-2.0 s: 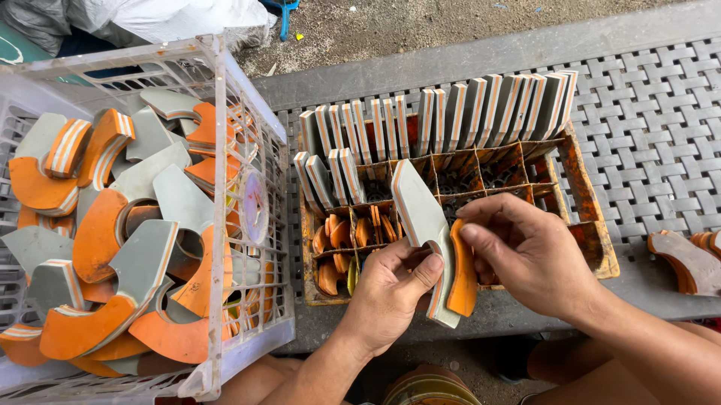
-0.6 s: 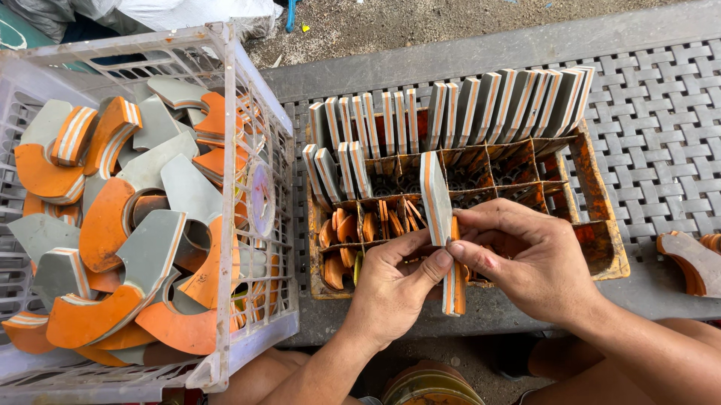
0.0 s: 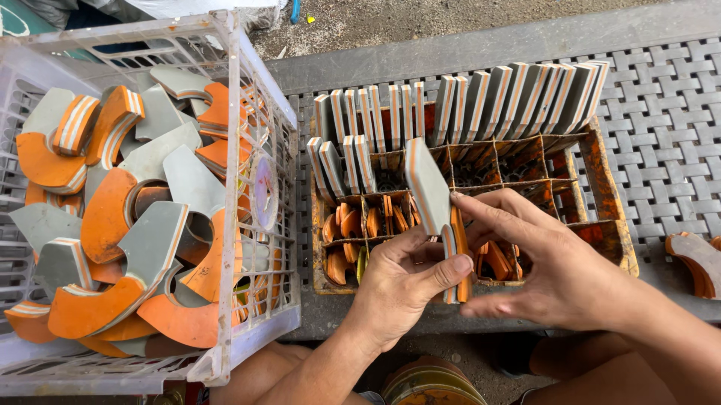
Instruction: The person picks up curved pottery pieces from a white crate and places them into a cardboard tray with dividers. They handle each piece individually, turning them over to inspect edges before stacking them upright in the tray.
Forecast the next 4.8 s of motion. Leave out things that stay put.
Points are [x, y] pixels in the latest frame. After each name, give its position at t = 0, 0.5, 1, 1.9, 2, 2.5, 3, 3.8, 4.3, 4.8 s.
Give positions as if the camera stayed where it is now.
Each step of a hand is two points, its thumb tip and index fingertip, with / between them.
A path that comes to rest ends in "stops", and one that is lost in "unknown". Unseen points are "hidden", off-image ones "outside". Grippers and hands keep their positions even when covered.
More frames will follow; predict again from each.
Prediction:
grey curved piece with striped edge: [436, 210] [431, 211] [430, 212] [482, 200] [493, 207] [493, 198] [476, 183] [470, 199] outside outside
orange curved flat piece: [462, 253] [463, 256] [459, 259] [479, 275] [485, 281] [476, 266] [466, 245] [464, 237] [651, 169] [695, 172]
left hand: [461, 263]/[463, 234] [454, 259]/[460, 240] [450, 261]/[457, 230] [464, 282]/[469, 267] [463, 290]/[478, 274] [490, 320]/[455, 288] [481, 280]/[453, 227] [470, 259]/[443, 275] [519, 257]/[517, 257] [524, 264]/[520, 252]
right hand: [467, 316]/[449, 193] [472, 311]/[448, 204] [463, 314]/[445, 210] [478, 254]/[493, 234] [514, 252]/[483, 212] [503, 234]/[518, 237] [487, 235]/[478, 216] [469, 243]/[457, 189] [680, 120]/[668, 92] outside/[712, 88]

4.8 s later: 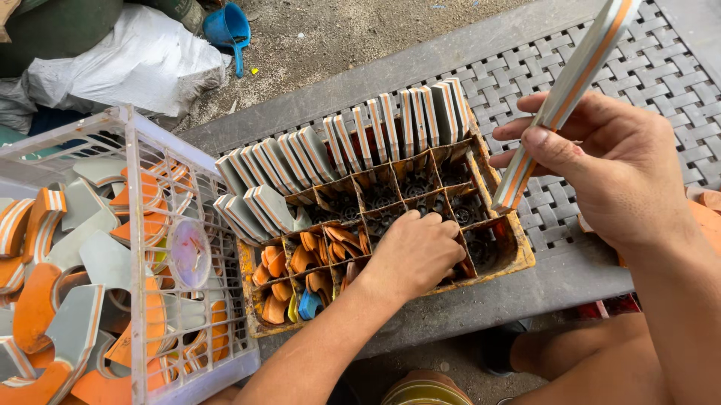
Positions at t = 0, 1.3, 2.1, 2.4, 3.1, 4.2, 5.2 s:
grey curved piece with striped edge: [563, 101] [435, 224] [427, 225] [425, 225] [408, 222] [439, 238] [450, 234]
orange curved flat piece: [525, 180] hidden hidden hidden [403, 279] hidden hidden
orange curved flat piece: hidden [323, 286] [350, 273] [350, 272] [343, 283] [356, 316] [353, 306]
left hand: [446, 275]/[443, 263] [332, 314]/[322, 271] [345, 304]/[347, 263] [346, 305]/[348, 264] [357, 305]/[316, 274] [330, 323]/[367, 308] [324, 295]/[364, 275]
right hand: [533, 132]/[522, 104] [352, 275]/[345, 249] [357, 269]/[353, 252] [359, 272]/[355, 256] [350, 263]/[353, 247] [367, 294]/[348, 270] [351, 299]/[347, 266]

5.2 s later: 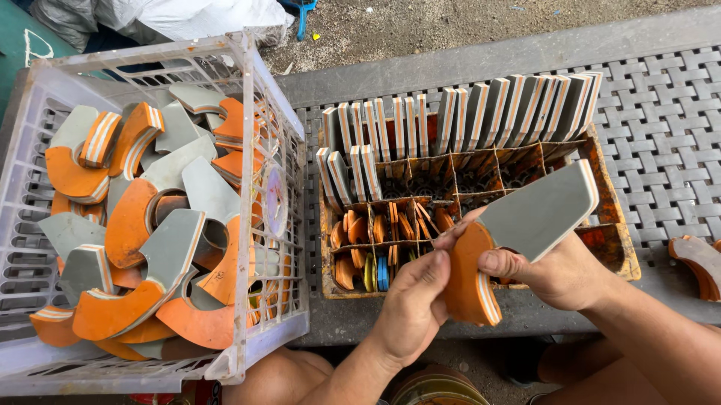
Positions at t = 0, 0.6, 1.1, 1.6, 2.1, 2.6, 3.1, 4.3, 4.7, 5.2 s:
grey curved piece with striped edge: [527, 228] [467, 296] [456, 306] [516, 158] [198, 108] stops
orange curved flat piece: hidden [475, 346] [465, 352] [526, 221] [155, 142] stops
orange curved flat piece: [465, 273] [462, 345] [449, 350] hidden hidden hidden hidden hidden hidden hidden
grey curved piece with striped edge: [371, 172] [371, 172] [371, 172] [371, 172] [371, 172] [371, 172] [371, 172] [421, 153] [510, 219] [420, 220]
left hand: [432, 258]/[468, 246] [474, 284]/[488, 316] [466, 280]/[483, 306] [480, 257]/[472, 263] [474, 261]/[468, 267] [444, 253]/[434, 255] [390, 196]/[376, 195] [405, 169]/[388, 168] [492, 262]/[471, 207] [433, 244]/[443, 222]
right hand: [483, 262]/[460, 233] [503, 224]/[455, 276] [490, 261]/[447, 281] [500, 113]/[496, 146] [282, 45]/[305, 50] [522, 217]/[520, 204] [474, 220]/[480, 209] [490, 210]/[490, 171] [521, 208]/[517, 200] [528, 259]/[515, 233]

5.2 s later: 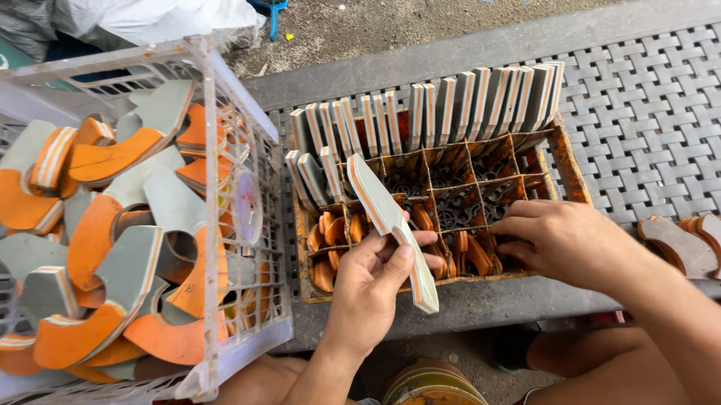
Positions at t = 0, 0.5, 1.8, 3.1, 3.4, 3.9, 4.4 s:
grey curved piece with striped edge: [392, 223] [415, 233] [429, 256] [484, 227] [485, 225] [480, 217] [474, 215]
left hand: [406, 246]/[417, 223] [427, 259]/[439, 239] [437, 274]/[443, 270] [444, 268]/[434, 253] [446, 269]/[436, 240] [439, 270]/[431, 230] [443, 270]/[433, 229]
right hand: [504, 254]/[491, 228] [510, 254]/[507, 237] [440, 307]/[449, 260] [448, 256]/[441, 224] [451, 255]/[445, 227] [454, 251]/[448, 223] [451, 250]/[445, 235]

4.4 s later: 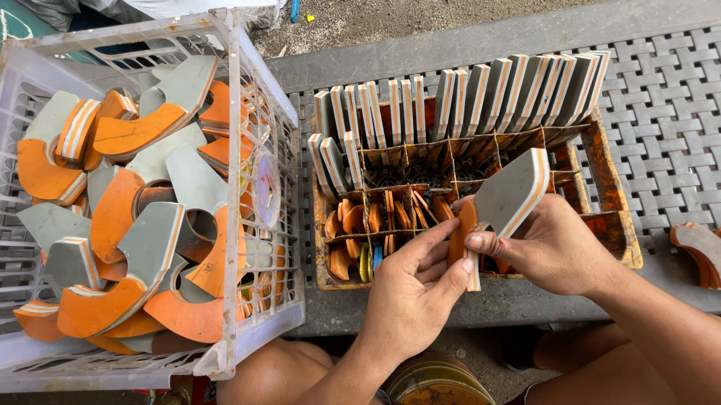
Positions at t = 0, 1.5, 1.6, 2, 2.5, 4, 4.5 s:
grey curved piece with striped edge: [502, 207] [506, 197] [515, 211] [500, 205] [562, 236] [488, 213] [448, 213]
orange curved flat piece: [461, 236] [454, 229] [459, 230] [446, 240] [495, 287] [451, 253] [440, 274]
left hand: [469, 262]/[457, 220] [451, 254]/[437, 231] [449, 256]/[437, 235] [445, 257]/[441, 239] [483, 279]/[505, 280] [469, 272]/[463, 260] [447, 250]/[445, 229]
right hand: [475, 242]/[468, 227] [484, 234]/[480, 197] [485, 238]/[479, 215] [475, 237]/[475, 220] [532, 270]/[483, 226] [482, 250]/[476, 235] [518, 239]/[525, 219]

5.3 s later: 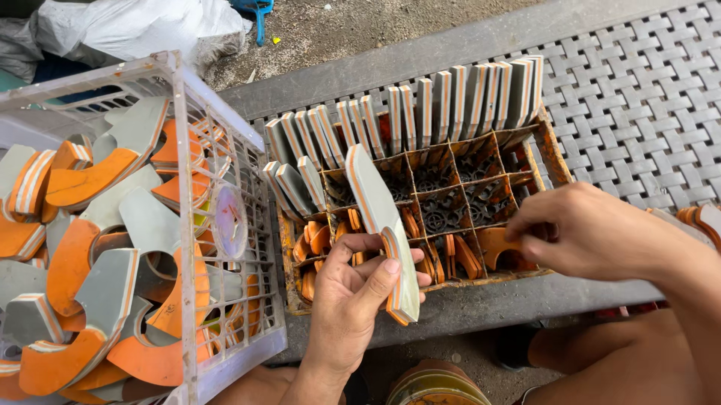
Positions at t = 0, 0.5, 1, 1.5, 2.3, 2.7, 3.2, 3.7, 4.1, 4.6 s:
grey curved piece with striped edge: [385, 225] [402, 228] [409, 235] [409, 236] [421, 238] [420, 237] [430, 231] [426, 238] [430, 250] [426, 222]
orange curved flat piece: [391, 281] [404, 285] [410, 291] [411, 292] [421, 296] [420, 294] [425, 286] [425, 291] [424, 302] [409, 284]
orange curved flat piece: [499, 245] [574, 182] [523, 202] [473, 235] [437, 280] [436, 281] [440, 287] [441, 291] [443, 304] [440, 285]
left hand: [392, 260]/[387, 243] [403, 266]/[399, 252] [413, 271]/[408, 254] [411, 273]/[406, 252] [418, 274]/[414, 253] [418, 273]/[413, 252] [428, 286]/[417, 246] [431, 287]/[414, 248] [438, 306]/[424, 287] [440, 300]/[426, 282]
right hand: [522, 245]/[508, 234] [618, 160]/[610, 156] [518, 173]/[494, 152] [476, 214]/[456, 188] [434, 261]/[436, 240] [433, 263]/[437, 245] [437, 258]/[442, 242] [435, 262]/[436, 246] [452, 280]/[426, 261] [445, 253]/[454, 246]

